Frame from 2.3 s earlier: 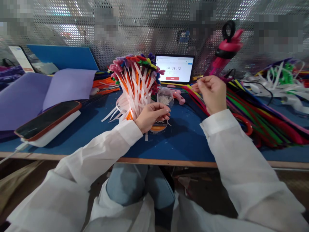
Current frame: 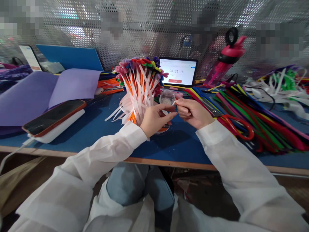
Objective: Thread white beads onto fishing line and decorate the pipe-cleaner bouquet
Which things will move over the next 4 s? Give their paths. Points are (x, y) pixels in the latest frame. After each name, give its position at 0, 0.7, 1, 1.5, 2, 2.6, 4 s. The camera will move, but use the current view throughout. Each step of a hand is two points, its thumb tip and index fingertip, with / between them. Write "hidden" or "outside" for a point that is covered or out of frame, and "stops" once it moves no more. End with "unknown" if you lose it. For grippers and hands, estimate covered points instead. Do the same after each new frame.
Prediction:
left hand: (177, 114)/(175, 110) (174, 112)/(173, 113) (179, 109)/(174, 116) (174, 105)/(172, 105) (169, 101)/(166, 95) (175, 108)/(175, 105) (169, 101)/(167, 104)
right hand: (173, 101)/(182, 106) (174, 100)/(179, 103) (176, 98)/(179, 100) (174, 100)/(177, 102) (173, 99)/(176, 102) (177, 98)/(178, 99) (168, 105)/(171, 107)

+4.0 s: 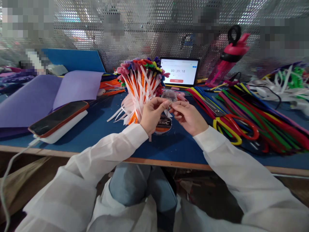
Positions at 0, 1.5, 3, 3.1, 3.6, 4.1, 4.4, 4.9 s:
fishing line strung with white beads: (170, 106) (170, 107) (172, 107) (172, 107) (171, 110) (171, 117) (171, 115) (174, 107)
left hand: (170, 101)/(169, 104) (168, 104)/(167, 107) (171, 107)/(169, 109) (170, 107)/(169, 109) (171, 107)/(170, 110) (173, 110)/(171, 112) (173, 109)/(171, 112) (177, 107)/(172, 109)
right hand: (170, 105)/(172, 107) (169, 105)/(172, 107) (175, 108)/(172, 103) (174, 106)/(172, 102) (170, 105)/(172, 103) (171, 104)/(171, 104) stops

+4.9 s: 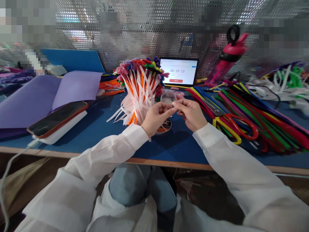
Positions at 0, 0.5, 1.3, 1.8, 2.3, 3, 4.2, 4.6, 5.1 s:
left hand: (177, 107)/(172, 109) (175, 109)/(172, 109) (175, 107)/(173, 108) (173, 108)/(172, 109) (172, 106)/(170, 107) (170, 102)/(169, 104) (171, 103)/(170, 107) (172, 104)/(170, 107) (172, 105)/(171, 109)

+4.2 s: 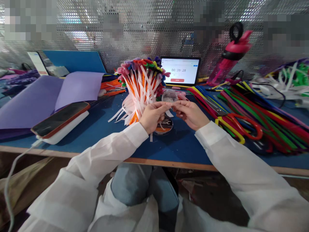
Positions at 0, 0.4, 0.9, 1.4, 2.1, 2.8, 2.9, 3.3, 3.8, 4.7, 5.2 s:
left hand: (173, 103)/(171, 106) (173, 104)/(172, 107) (174, 105)/(173, 108) (174, 106)/(171, 109) (175, 107)/(172, 111) (177, 109)/(172, 112) (176, 109)/(172, 112) (172, 106)/(170, 109) (171, 105)/(169, 107) stops
right hand: (172, 104)/(173, 108) (173, 103)/(174, 104) (175, 104)/(174, 104) (175, 104)/(170, 104) (175, 106)/(167, 103) (174, 107)/(168, 107) (174, 107)/(168, 107) (172, 107)/(170, 109) (169, 111)/(169, 112) stops

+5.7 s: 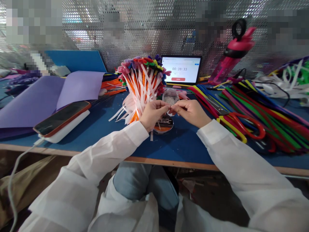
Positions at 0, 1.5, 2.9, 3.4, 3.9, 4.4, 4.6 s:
fishing line strung with white beads: (170, 109) (170, 111) (163, 123) stops
left hand: (170, 106)/(169, 108) (174, 107)/(172, 109) (174, 106)/(180, 116) (175, 110)/(180, 119) (174, 109)/(179, 118) (169, 113)/(178, 114) (170, 114)/(176, 111)
right hand: (170, 107)/(171, 114) (190, 87)/(174, 90) (191, 82)/(180, 101) (190, 82)/(181, 103) (193, 82)/(185, 100) (190, 84)/(184, 101) (193, 83)/(184, 101)

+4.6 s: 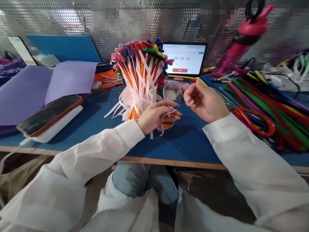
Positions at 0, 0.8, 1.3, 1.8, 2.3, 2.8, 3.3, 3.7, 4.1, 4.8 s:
fishing line strung with white beads: (163, 118) (163, 125) (163, 125) (162, 126) (162, 126) (162, 125) (160, 125) stops
left hand: (173, 109)/(179, 106) (175, 112)/(176, 111) (178, 114)/(176, 113) (179, 114)/(177, 114) (179, 112)/(178, 113) (175, 110)/(176, 110) (173, 108)/(173, 106) stops
right hand: (202, 71)/(190, 94) (206, 67)/(190, 94) (207, 67)/(190, 96) (205, 69)/(190, 97) (200, 75)/(187, 101) (186, 89)/(179, 104) (174, 107)/(176, 104) (174, 108)/(174, 106) (176, 103)/(176, 100) (173, 110)/(172, 102)

